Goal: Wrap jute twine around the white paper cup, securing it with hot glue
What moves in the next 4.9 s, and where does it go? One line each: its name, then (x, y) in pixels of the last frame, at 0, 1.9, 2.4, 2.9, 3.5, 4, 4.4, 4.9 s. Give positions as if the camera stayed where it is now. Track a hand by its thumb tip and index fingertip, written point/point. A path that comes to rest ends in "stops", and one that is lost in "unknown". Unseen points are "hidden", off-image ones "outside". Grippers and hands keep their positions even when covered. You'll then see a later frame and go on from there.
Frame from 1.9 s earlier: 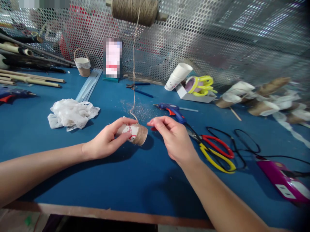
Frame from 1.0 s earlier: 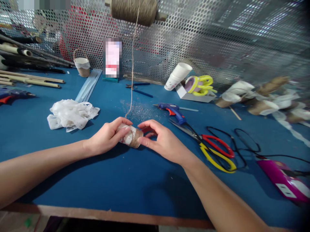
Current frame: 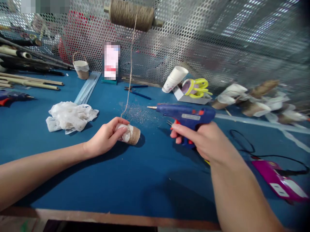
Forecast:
blue hot glue gun: (188, 118) hidden (168, 140) (169, 138) (170, 136) stops
left hand: (126, 128)/(127, 125) (126, 127)/(126, 126) (126, 131)/(127, 126) (126, 134)/(129, 129) (126, 135)/(129, 130) stops

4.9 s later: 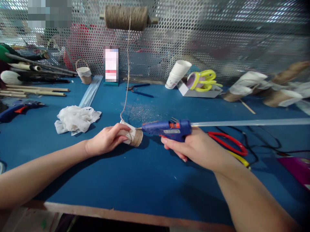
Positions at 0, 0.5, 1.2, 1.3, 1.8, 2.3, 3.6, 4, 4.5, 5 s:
white paper cup partly wrapped in twine: (131, 135) (132, 135) (131, 135) (131, 134) (130, 132) (130, 132) (134, 139) (136, 143) stops
blue hot glue gun: (169, 130) (170, 132) (169, 136) (170, 137) (177, 125) (176, 105) (173, 108) stops
jute twine strand: (128, 74) (128, 74) (128, 74) (128, 74) (128, 74) (128, 74) (131, 85) stops
left hand: (126, 135)/(129, 131) (126, 135)/(129, 130) (126, 132)/(128, 128) (126, 131)/(128, 127) (125, 128)/(126, 125) (125, 129)/(127, 126) (130, 134)/(132, 125) (131, 140)/(135, 130) (129, 143)/(135, 133) (130, 142)/(135, 133)
right hand: (160, 138)/(169, 148) (161, 140)/(170, 150) (162, 145)/(174, 153) (161, 145)/(175, 155) (166, 133)/(175, 142) (175, 104)/(180, 112) (142, 115)/(145, 113) (139, 119)/(141, 118) (138, 121)/(140, 121) (139, 119)/(142, 119)

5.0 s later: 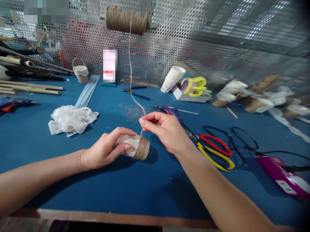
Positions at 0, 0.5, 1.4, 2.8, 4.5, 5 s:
white paper cup partly wrapped in twine: (135, 146) (136, 147) (136, 146) (129, 139) stops
blue hot glue gun: (170, 111) (170, 111) (170, 111) (170, 111) (167, 142) (168, 142)
jute twine strand: (131, 88) (131, 87) (130, 86) (127, 79) stops
left hand: (128, 144)/(134, 135) (129, 146)/(135, 139) (129, 147)/(134, 140) (125, 132)/(128, 130) stops
right hand: (138, 122)/(141, 121) (135, 126)/(136, 126) (132, 128)/(134, 131) (134, 142)/(134, 123) (162, 150)/(158, 155) (160, 150)/(162, 153)

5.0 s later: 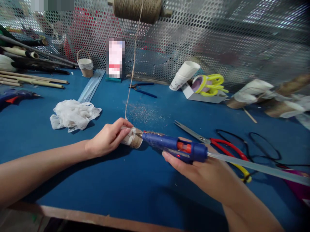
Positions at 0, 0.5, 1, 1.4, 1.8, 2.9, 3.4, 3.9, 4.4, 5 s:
blue hot glue gun: (177, 147) (175, 148) (177, 146) (177, 141) (178, 142) (179, 143) (178, 143) (178, 146) (177, 148) (182, 138)
left hand: (128, 129)/(130, 128) (128, 129)/(131, 128) (128, 135)/(132, 132) (129, 138)/(133, 135) (130, 140)/(134, 136) (129, 142)/(133, 138) (129, 140)/(133, 136) (130, 138)/(133, 134) (130, 136)/(133, 132) (129, 135)/(132, 132)
right hand: (166, 153)/(168, 158) (166, 155)/(164, 158) (171, 157)/(162, 161) (165, 148)/(173, 162) (165, 150)/(176, 163) (165, 150)/(176, 162) (165, 150)/(177, 164) (166, 157)/(190, 178) (167, 159)/(177, 176) (168, 148)/(167, 152)

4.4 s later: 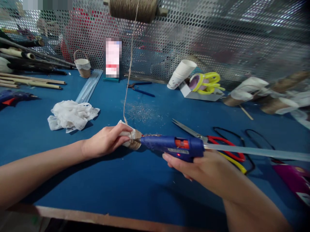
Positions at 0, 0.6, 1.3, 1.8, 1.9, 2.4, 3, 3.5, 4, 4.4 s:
white paper cup partly wrapped in twine: (130, 137) (130, 137) (130, 137) (130, 138) (130, 138) (131, 141) (136, 149) (137, 152) (136, 149) (136, 147)
blue hot glue gun: (174, 146) (179, 136) (175, 106) (177, 112) stops
jute twine strand: (130, 72) (130, 72) (130, 72) (130, 72) (131, 70) (145, 76) (146, 78) (144, 77) (143, 76) (140, 74)
left hand: (128, 136)/(131, 132) (127, 135)/(131, 132) (126, 135)/(130, 132) (129, 138)/(132, 136) (128, 140)/(132, 137) (131, 137)/(134, 129) (133, 148)/(137, 137) (132, 151)/(137, 142) (132, 154)/(136, 147) (133, 161)/(138, 153)
right hand: (165, 158)/(175, 174) (166, 147)/(165, 151) (171, 103)/(178, 115) (129, 114)/(128, 126) (120, 120)/(121, 124) (143, 121)/(146, 121) (139, 124)/(144, 123) (138, 125)/(141, 126) (135, 129)/(137, 129) (138, 125)/(136, 131)

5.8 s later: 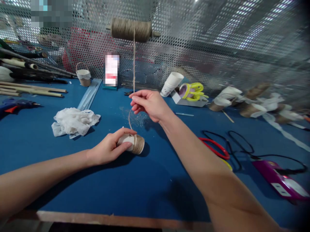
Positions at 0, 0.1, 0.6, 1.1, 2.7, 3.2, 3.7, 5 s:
white paper cup partly wrapped in twine: (132, 143) (133, 146) (135, 149) (133, 143) (131, 136) stops
blue hot glue gun: (171, 117) (171, 117) (171, 117) (170, 116) (167, 142) (168, 142) (168, 141) (167, 145)
jute twine strand: (134, 84) (130, 86) (125, 89) (124, 85) stops
left hand: (131, 143)/(135, 135) (131, 146)/(137, 137) (133, 151)/(139, 143) (130, 144)/(134, 138) (129, 137)/(132, 131) stops
right hand: (131, 98)/(130, 97) (129, 116)/(127, 116) (136, 126)/(133, 125) (173, 123)/(174, 122) (171, 150)/(157, 151) (170, 152)/(157, 156) (166, 150)/(158, 153) (162, 153)/(162, 158)

